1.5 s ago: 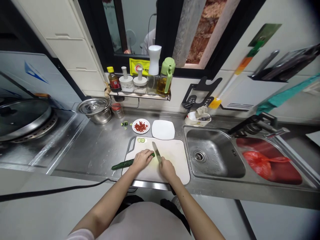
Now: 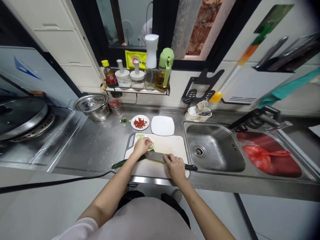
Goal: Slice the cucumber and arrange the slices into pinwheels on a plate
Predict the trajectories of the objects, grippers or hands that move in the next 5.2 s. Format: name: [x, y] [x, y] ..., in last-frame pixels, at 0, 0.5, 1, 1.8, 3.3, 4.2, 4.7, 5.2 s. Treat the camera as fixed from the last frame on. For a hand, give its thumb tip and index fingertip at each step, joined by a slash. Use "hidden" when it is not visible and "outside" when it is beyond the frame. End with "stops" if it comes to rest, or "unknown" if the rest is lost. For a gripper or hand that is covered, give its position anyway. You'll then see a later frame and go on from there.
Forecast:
black-handled kitchen knife: [168, 160] [174, 159] [174, 158] [173, 158] [160, 159] [158, 160] [158, 160] [157, 158]
thin round cucumber slice: [151, 145] [144, 139] stops
left hand: [150, 144]/[150, 143] [143, 138]/[142, 137] [141, 136]/[143, 135] [140, 139]/[141, 138] [151, 152]/[153, 150] stops
right hand: [168, 161]/[163, 155] [175, 161]/[170, 154] [174, 160]/[170, 154] [172, 158]/[169, 153] [161, 159]/[160, 159] [160, 160]/[159, 159] [160, 159]/[158, 158] [159, 158]/[157, 156]

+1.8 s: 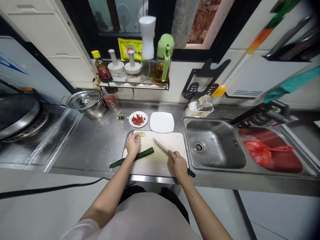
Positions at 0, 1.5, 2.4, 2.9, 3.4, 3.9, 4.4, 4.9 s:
black-handled kitchen knife: [173, 156] [159, 157] [157, 158] stops
left hand: [138, 137]/[139, 136] [149, 150]/[152, 148] stops
right hand: [172, 156]/[169, 151] [160, 157]/[159, 157] [159, 159]/[158, 157] [159, 158]/[157, 156] [158, 156]/[156, 154] stops

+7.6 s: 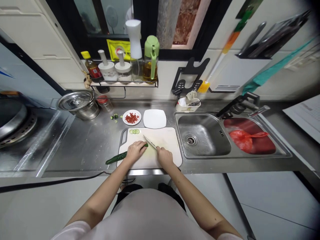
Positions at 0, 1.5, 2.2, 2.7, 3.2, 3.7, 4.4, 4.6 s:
black-handled kitchen knife: [159, 151] [164, 152] [166, 150] [166, 150] [166, 150] [165, 150] [161, 150] [160, 151]
thin round cucumber slice: [152, 145] [150, 140] [139, 132] stops
left hand: [146, 147]/[147, 143] [147, 139]/[148, 138] [136, 132]/[137, 130] [137, 132]/[138, 131] [137, 131]/[138, 131] [140, 138]/[141, 137] [144, 145]/[145, 142] [144, 144]/[145, 142]
right hand: [160, 151]/[157, 150] [160, 151]/[156, 146] [165, 151]/[162, 146] [165, 151]/[162, 146] [165, 151]/[162, 147] [164, 149]/[163, 145] [161, 149]/[161, 151] [159, 150]/[159, 152]

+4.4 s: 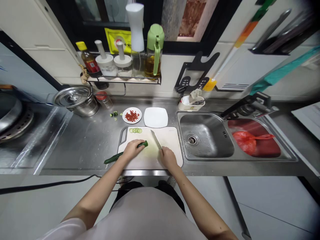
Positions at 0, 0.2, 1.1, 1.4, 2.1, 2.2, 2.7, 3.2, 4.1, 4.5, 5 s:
black-handled kitchen knife: [162, 151] [160, 152] [152, 151] [152, 151] [152, 153] [152, 153] [152, 154] [151, 154] [151, 151] [151, 153] [152, 154]
right hand: [162, 150]/[161, 152] [159, 150]/[159, 152] [153, 151]/[152, 152] [153, 151]/[151, 150] [153, 153]/[151, 152] [154, 154]/[152, 153] [153, 154]/[151, 152] [153, 154]/[151, 153] [151, 153]/[149, 150] [153, 154]/[150, 152] [153, 154]/[151, 152]

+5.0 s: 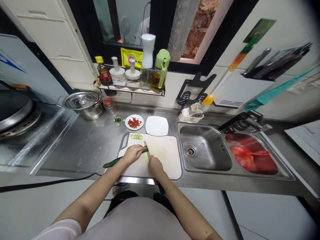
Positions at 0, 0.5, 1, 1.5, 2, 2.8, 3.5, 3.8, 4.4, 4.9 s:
black-handled kitchen knife: [151, 161] [152, 160] [158, 161] [161, 159] [162, 159] [161, 158] [163, 159] [163, 158] [164, 158] [164, 156]
thin round cucumber slice: hidden hidden [153, 151] [149, 151] [148, 151] [148, 146] [143, 138] stops
left hand: [142, 150]/[146, 149] [142, 150]/[146, 149] [142, 150]/[145, 147] [138, 143]/[140, 141] [144, 145]/[144, 143] [146, 146]/[146, 145] [140, 137]/[141, 136] [141, 136]/[142, 135] [141, 136]/[142, 138] [142, 143]/[142, 142]
right hand: [152, 162]/[150, 160] [152, 159]/[150, 157] [158, 160]/[157, 159] [161, 160]/[158, 155] [161, 159]/[157, 153] [161, 159]/[157, 152] [163, 160]/[159, 154] [163, 160]/[159, 154] [164, 160]/[160, 153] [165, 158]/[161, 152]

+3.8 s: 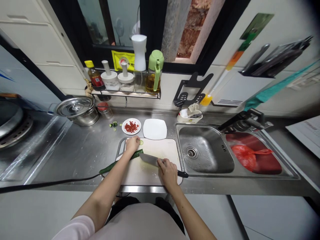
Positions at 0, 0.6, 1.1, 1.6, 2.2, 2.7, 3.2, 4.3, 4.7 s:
black-handled kitchen knife: [162, 164] [163, 163] [163, 161] [161, 162] [152, 164] [151, 165] [150, 163] hidden hidden
left hand: [138, 141]/[139, 140] [138, 141]/[140, 143] [139, 149]/[139, 148] [140, 157]/[141, 152] [142, 157]/[145, 155] stops
right hand: [162, 166]/[158, 159] [163, 165]/[159, 158] [164, 164]/[160, 157] [162, 163]/[159, 159] [153, 164]/[152, 165] [152, 166]/[151, 165] [151, 165]/[149, 162] unknown

